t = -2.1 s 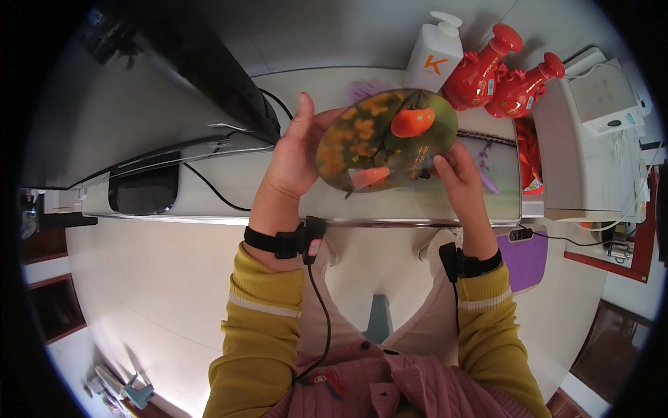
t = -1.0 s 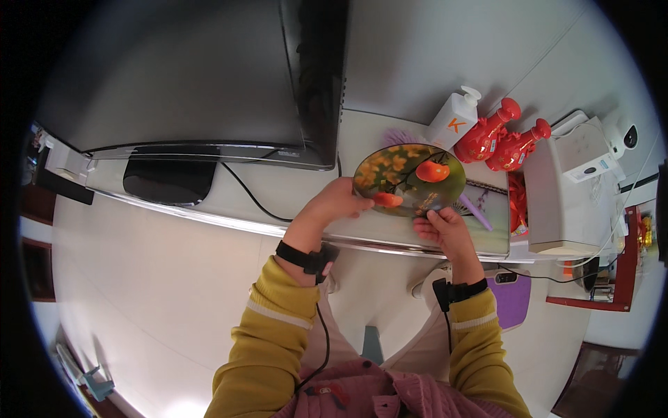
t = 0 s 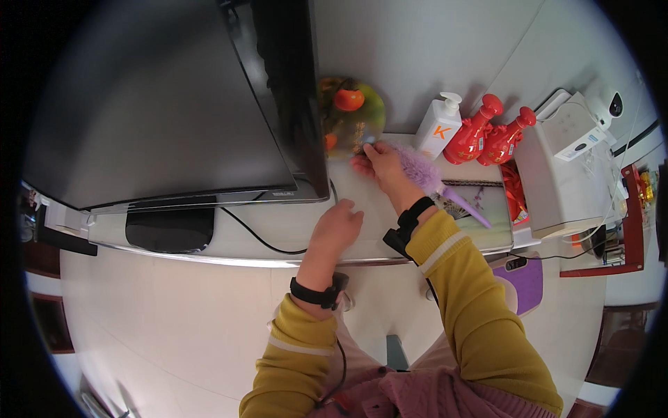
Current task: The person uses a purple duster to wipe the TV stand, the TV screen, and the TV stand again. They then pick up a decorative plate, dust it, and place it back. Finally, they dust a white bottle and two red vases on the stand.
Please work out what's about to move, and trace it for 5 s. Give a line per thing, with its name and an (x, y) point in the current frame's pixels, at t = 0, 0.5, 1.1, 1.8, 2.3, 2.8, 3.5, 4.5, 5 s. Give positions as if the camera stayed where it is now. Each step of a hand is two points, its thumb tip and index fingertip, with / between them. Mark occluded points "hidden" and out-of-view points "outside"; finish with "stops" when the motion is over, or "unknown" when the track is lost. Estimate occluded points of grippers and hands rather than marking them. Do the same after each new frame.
purple fluffy duster: (433, 182) (433, 182) (429, 184) (413, 250) (483, 232) (498, 253) (471, 225) (494, 193) (517, 190)
white pump bottle: (438, 127) (438, 127) (438, 127) (438, 127) (438, 127) (438, 127) (438, 127) (431, 122) (414, 152)
left hand: (359, 214)/(350, 206) (368, 212)/(360, 202) (382, 194)/(365, 179) (370, 171)/(361, 162) (361, 177)/(360, 175) (360, 179)/(357, 178) (425, 177)/(413, 164) (445, 140)/(407, 119) (422, 169)/(392, 140)
right hand: (365, 145)/(361, 149) (372, 148)/(370, 148) (466, 233)/(465, 212) (453, 275)/(447, 257) (485, 287)/(484, 262) (498, 303)/(497, 282) (508, 274)/(504, 251) (501, 203)/(497, 197) (528, 202)/(519, 198)

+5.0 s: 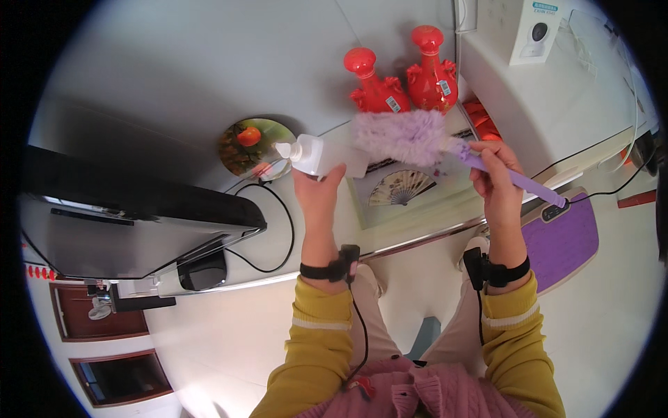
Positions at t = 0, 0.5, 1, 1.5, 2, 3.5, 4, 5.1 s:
purple fluffy duster: (444, 146) (427, 157) (435, 121) (416, 131) (405, 142) (397, 158) (399, 135) (387, 152)
white pump bottle: (318, 156) (326, 180) (336, 164) (338, 169) (320, 169) (296, 168) (299, 165) (294, 162)
left hand: (343, 164)/(310, 149) (342, 198)/(319, 168) (352, 181)/(322, 154) (349, 189)/(323, 149) (329, 190)/(306, 154) (309, 186)/(281, 151) (330, 172)/(280, 154) (290, 180)/(261, 164)
right hand: (484, 151)/(470, 149) (458, 155)/(446, 150) (492, 146)/(475, 138) (480, 140)/(463, 136) (458, 146)/(445, 145) (457, 143)/(442, 145) (454, 140)/(440, 140) (433, 147)/(422, 151)

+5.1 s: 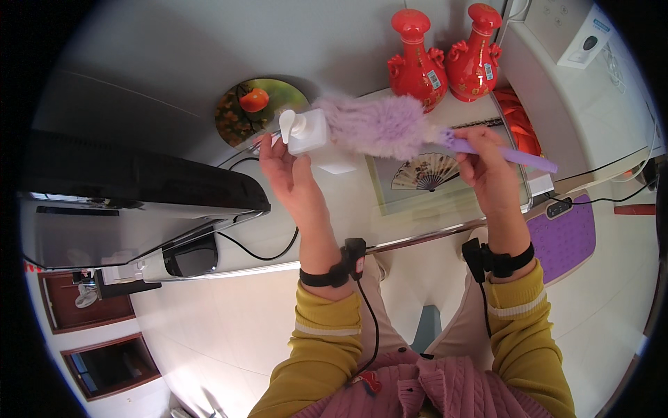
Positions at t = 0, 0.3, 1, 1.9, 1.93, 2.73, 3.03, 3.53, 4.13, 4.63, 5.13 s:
purple fluffy duster: (423, 132) (429, 135) (425, 114) (431, 123) (433, 120) (411, 112) (403, 108) (413, 138) (430, 129) (442, 129) (438, 150)
left hand: (304, 154)/(267, 134) (338, 140)/(270, 132) (321, 150)/(296, 120) (348, 141)/(285, 122) (349, 141)/(285, 123) (332, 145)/(291, 124) (332, 148)/(293, 122) (334, 149)/(292, 122) (348, 146)/(289, 121) (339, 149)/(296, 116) (331, 147)/(303, 115)
right hand: (476, 133)/(461, 136) (478, 133)/(464, 137) (485, 130)/(469, 127) (490, 127)/(470, 123) (497, 125)/(477, 121) (476, 123)/(452, 121) (463, 125)/(443, 123) (451, 133)/(439, 134) (482, 130)/(467, 132) (498, 132)/(482, 134) (502, 133)/(487, 138)

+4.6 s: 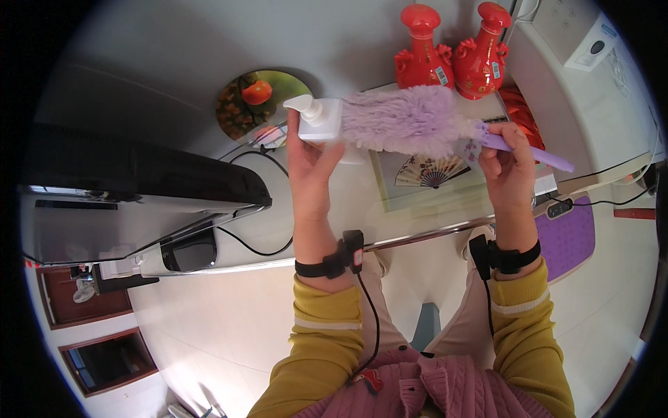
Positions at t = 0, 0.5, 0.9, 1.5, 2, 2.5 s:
purple fluffy duster: (449, 125) (445, 147) (432, 153) (428, 148) (431, 146) (436, 156)
white pump bottle: (322, 121) (326, 123) (328, 124) (329, 124) (331, 125) (342, 124)
left hand: (344, 144)/(300, 109) (336, 142)/(307, 108) (294, 139)/(303, 110) (297, 139)/(306, 109) (329, 136)/(311, 109) (347, 137)/(316, 112)
right hand: (505, 130)/(489, 132) (509, 132)/(494, 136) (486, 130)/(471, 140) (484, 125)/(471, 133) (479, 125)/(469, 135) (485, 125)/(474, 138)

